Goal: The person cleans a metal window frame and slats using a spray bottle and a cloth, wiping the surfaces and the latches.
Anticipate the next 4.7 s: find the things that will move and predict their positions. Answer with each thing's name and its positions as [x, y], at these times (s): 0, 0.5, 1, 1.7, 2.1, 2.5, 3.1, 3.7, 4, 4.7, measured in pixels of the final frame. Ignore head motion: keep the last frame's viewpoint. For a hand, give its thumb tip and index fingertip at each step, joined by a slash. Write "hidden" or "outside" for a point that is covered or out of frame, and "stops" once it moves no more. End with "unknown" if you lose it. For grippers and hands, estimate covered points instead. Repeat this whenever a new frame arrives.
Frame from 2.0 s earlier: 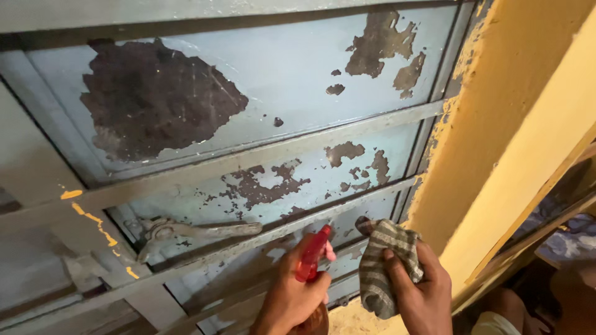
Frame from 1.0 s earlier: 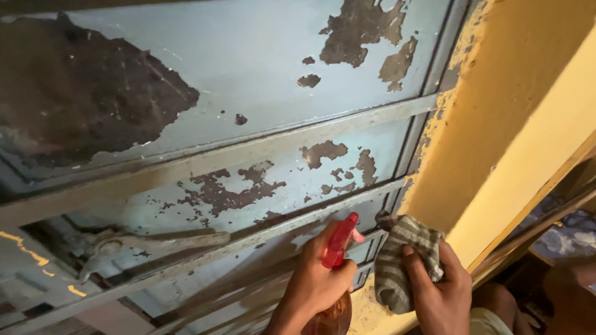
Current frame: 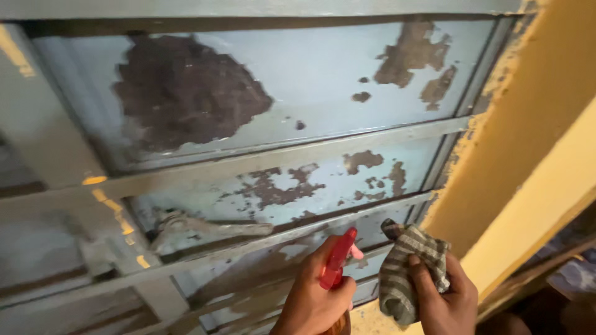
red spray bottle: [332, 279] [223, 324] outside outside outside outside [92, 331] [92, 331] [87, 334] [93, 331]
green checked cloth: [410, 268] [314, 285] [258, 300] [231, 306] [228, 304] [195, 310] [181, 307] [204, 289] stops
left hand: [352, 281]/[359, 256] [244, 328]/[245, 269] outside/[192, 311] outside/[104, 300] [100, 326]/[97, 280] [111, 319]/[107, 280] [125, 305]/[113, 279] [129, 304]/[106, 271] [126, 314]/[100, 267] [116, 314]/[99, 273]
right hand: [414, 259]/[417, 246] [315, 279]/[316, 260] [259, 297]/[260, 275] [231, 306]/[231, 286] [231, 300]/[235, 279] [195, 317]/[198, 290] [184, 300]/[192, 286] [203, 289]/[208, 273] [208, 288]/[211, 276] [206, 286]/[208, 271]

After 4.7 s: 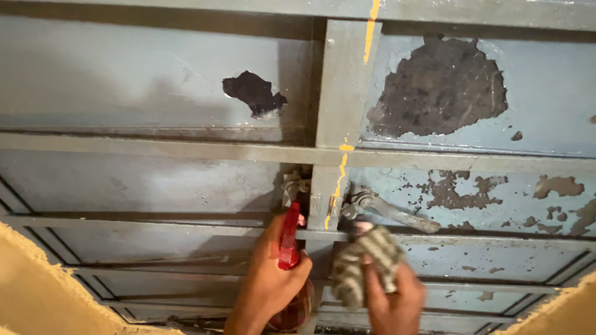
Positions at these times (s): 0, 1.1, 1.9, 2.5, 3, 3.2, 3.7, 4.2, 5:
red spray bottle: [289, 260] [289, 261] [288, 261] [287, 262] [281, 267] [293, 278] [337, 291] [355, 284] [352, 274]
green checked cloth: [364, 262] [368, 264] [346, 265] [358, 265] [391, 267] [385, 271] [400, 272] [404, 278] [423, 281]
left hand: [305, 254]/[298, 218] [305, 255]/[299, 214] [303, 259]/[296, 214] [305, 257]/[300, 222] [298, 260]/[297, 221] [310, 275]/[313, 237] [355, 283]/[361, 242] [370, 276]/[382, 237] [367, 272]/[373, 241]
right hand: [367, 259]/[370, 248] [371, 260]/[375, 244] [347, 266]/[351, 256] [362, 267]/[364, 256] [394, 265]/[400, 254] [388, 269]/[391, 255] [401, 270]/[409, 254] [405, 276]/[413, 257] [426, 279]/[429, 265]

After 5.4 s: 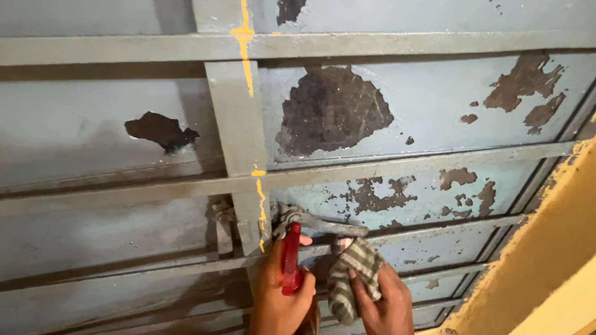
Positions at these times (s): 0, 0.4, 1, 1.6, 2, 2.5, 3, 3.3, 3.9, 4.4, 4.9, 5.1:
red spray bottle: [292, 277] [291, 277] [292, 278] [292, 278] [316, 278] [329, 276] [346, 272] [347, 270] [347, 266] [348, 261] stops
green checked cloth: [354, 275] [364, 270] [370, 269] [376, 269] [383, 265] [394, 262] [394, 264] [394, 264] [419, 252] [403, 253] [420, 247] [418, 248]
left hand: [304, 271]/[305, 240] [305, 273]/[306, 241] [306, 273]/[307, 242] [306, 272]/[308, 239] [328, 271]/[330, 239] [341, 268]/[343, 237] [356, 264]/[357, 235] [359, 263]/[360, 233] [361, 261]/[361, 232] [363, 255]/[366, 225] stops
right hand: [355, 274]/[359, 258] [365, 270]/[368, 255] [374, 267]/[377, 254] [379, 265]/[380, 251] [386, 263]/[391, 246] [396, 260]/[400, 246] [396, 261]/[401, 246] [396, 261]/[400, 245] [420, 250]/[421, 243] [406, 252]/[407, 241] [421, 246]/[418, 232] [420, 246]/[423, 232]

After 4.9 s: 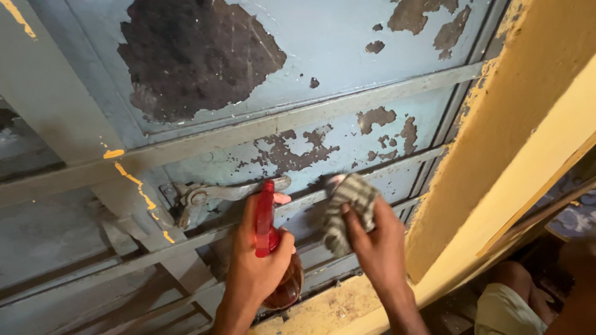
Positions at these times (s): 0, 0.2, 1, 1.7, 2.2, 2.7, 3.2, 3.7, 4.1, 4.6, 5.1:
green checked cloth: [348, 210] [347, 212] [366, 202] [380, 197] [398, 189] [409, 184] [423, 181] [430, 176] [442, 172] stops
right hand: [349, 209]/[346, 195] [349, 209]/[351, 193] [365, 201]/[365, 189] [381, 197]/[381, 185] [400, 189]/[399, 181] [412, 182]/[414, 172] [426, 177]/[429, 164] [434, 170]/[434, 161] [446, 163]/[446, 159] stops

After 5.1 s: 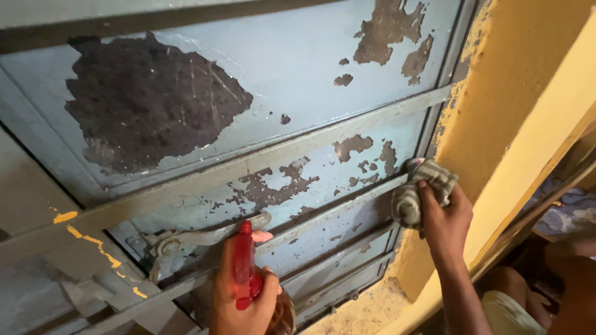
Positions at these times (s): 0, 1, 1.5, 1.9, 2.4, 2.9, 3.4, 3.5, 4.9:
green checked cloth: [421, 190] [404, 210] [419, 200] [409, 204] [411, 205] [424, 198] [420, 200] [414, 204] [379, 226]
right hand: [423, 182]/[425, 178] [403, 201]/[404, 192] [422, 195]/[425, 189] [412, 201]/[412, 193] [409, 202]/[410, 195] [426, 192]/[429, 188] [419, 194]/[422, 186] [414, 197]/[417, 190] [378, 222]/[378, 208]

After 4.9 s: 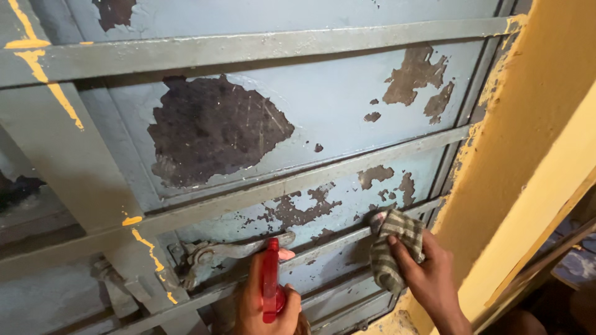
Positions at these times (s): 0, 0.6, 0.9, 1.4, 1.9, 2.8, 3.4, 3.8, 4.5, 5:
red spray bottle: [272, 293] [273, 292] [270, 294] [271, 297] [258, 319] outside outside outside outside outside
green checked cloth: [395, 247] [365, 259] [348, 272] [329, 279] [327, 285] [283, 332] outside outside outside outside
left hand: [286, 286]/[283, 254] [284, 288]/[285, 257] [281, 289]/[282, 257] [285, 292]/[282, 259] [273, 304]/[268, 266] outside/[268, 334] outside outside outside outside/[277, 327]
right hand: [394, 243]/[394, 229] [364, 252]/[366, 237] [346, 265]/[346, 250] [327, 271]/[332, 251] [325, 276]/[329, 253] outside/[272, 322] outside/[290, 326] outside/[296, 326] outside/[297, 325] outside/[301, 323]

